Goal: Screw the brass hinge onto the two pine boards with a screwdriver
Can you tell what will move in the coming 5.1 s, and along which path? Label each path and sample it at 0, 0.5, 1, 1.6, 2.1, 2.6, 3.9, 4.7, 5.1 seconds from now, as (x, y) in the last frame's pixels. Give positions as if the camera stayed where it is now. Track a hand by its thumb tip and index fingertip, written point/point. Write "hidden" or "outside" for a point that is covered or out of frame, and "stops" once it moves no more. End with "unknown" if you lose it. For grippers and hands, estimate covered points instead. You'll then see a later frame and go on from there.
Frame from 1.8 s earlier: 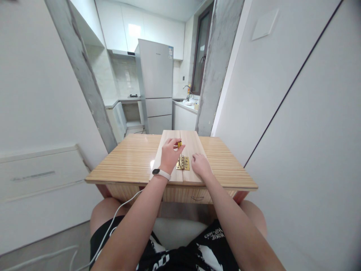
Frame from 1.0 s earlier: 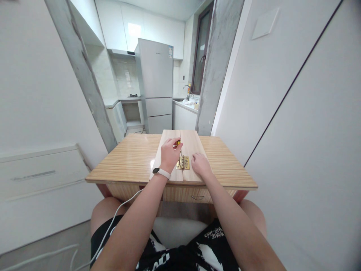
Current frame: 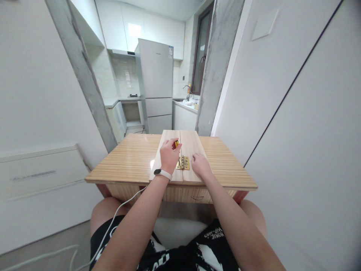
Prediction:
yellow and black screwdriver: (178, 148) (179, 149) (177, 148) (179, 148) (179, 149) (180, 150) (196, 146) (204, 154) (203, 155)
small dark screw: hidden hidden hidden hidden hidden hidden (168, 154) (178, 156) hidden
left hand: (180, 144)/(179, 139) (181, 146)/(182, 141) (180, 145)/(179, 140) (181, 146)/(181, 141) (181, 147)/(182, 142) (181, 147)/(182, 143) (169, 150)/(166, 148) (177, 156)/(178, 157) (185, 161)/(188, 162)
right hand: (194, 158)/(192, 160) (194, 158)/(193, 160) (194, 158)/(193, 160) (194, 158)/(192, 160) (194, 158)/(192, 160) (194, 159)/(193, 160) (193, 145)/(194, 140) (201, 152)/(202, 149) (200, 153)/(201, 149)

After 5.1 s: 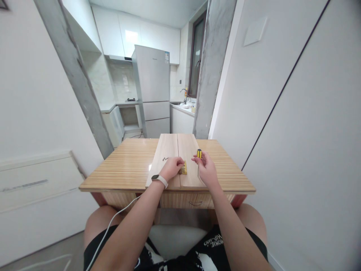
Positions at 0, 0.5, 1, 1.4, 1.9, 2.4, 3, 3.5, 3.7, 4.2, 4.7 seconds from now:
yellow and black screwdriver: (199, 159) (198, 159) (198, 159) (199, 153) (190, 149) (188, 150) stops
right hand: (196, 157)/(197, 153) (196, 158)/(196, 154) (196, 158)/(196, 154) (198, 149)/(199, 148) (189, 146)/(190, 145) (187, 146)/(187, 143) (187, 145)/(187, 143) (188, 145)/(187, 143) (185, 146)/(186, 145) (184, 147)/(183, 144) (183, 145)/(183, 139)

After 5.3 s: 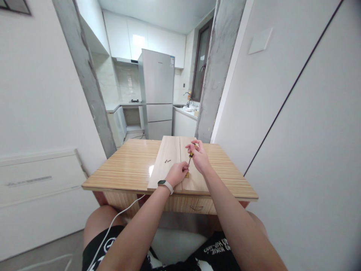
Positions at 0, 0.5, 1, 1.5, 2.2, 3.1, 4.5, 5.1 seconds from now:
left hand: (187, 171)/(190, 170) (187, 171)/(189, 170) (187, 171)/(189, 170) (186, 171)/(189, 170) (188, 171)/(190, 170) (191, 156)/(191, 146) (190, 152)/(193, 146) (191, 153)/(194, 146)
right hand: (191, 144)/(192, 144) (191, 143)/(191, 145) (192, 142)/(191, 145) (192, 142)/(188, 145) (191, 143)/(190, 144) (186, 145)/(190, 147) (194, 165)/(194, 166) (195, 165)/(194, 166)

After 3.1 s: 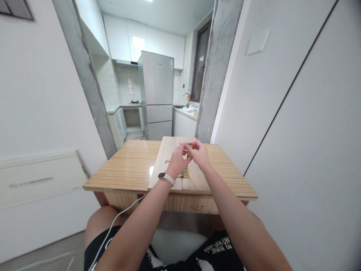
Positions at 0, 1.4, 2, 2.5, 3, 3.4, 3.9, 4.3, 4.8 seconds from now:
right hand: (185, 145)/(189, 146) (194, 165)/(194, 166) stops

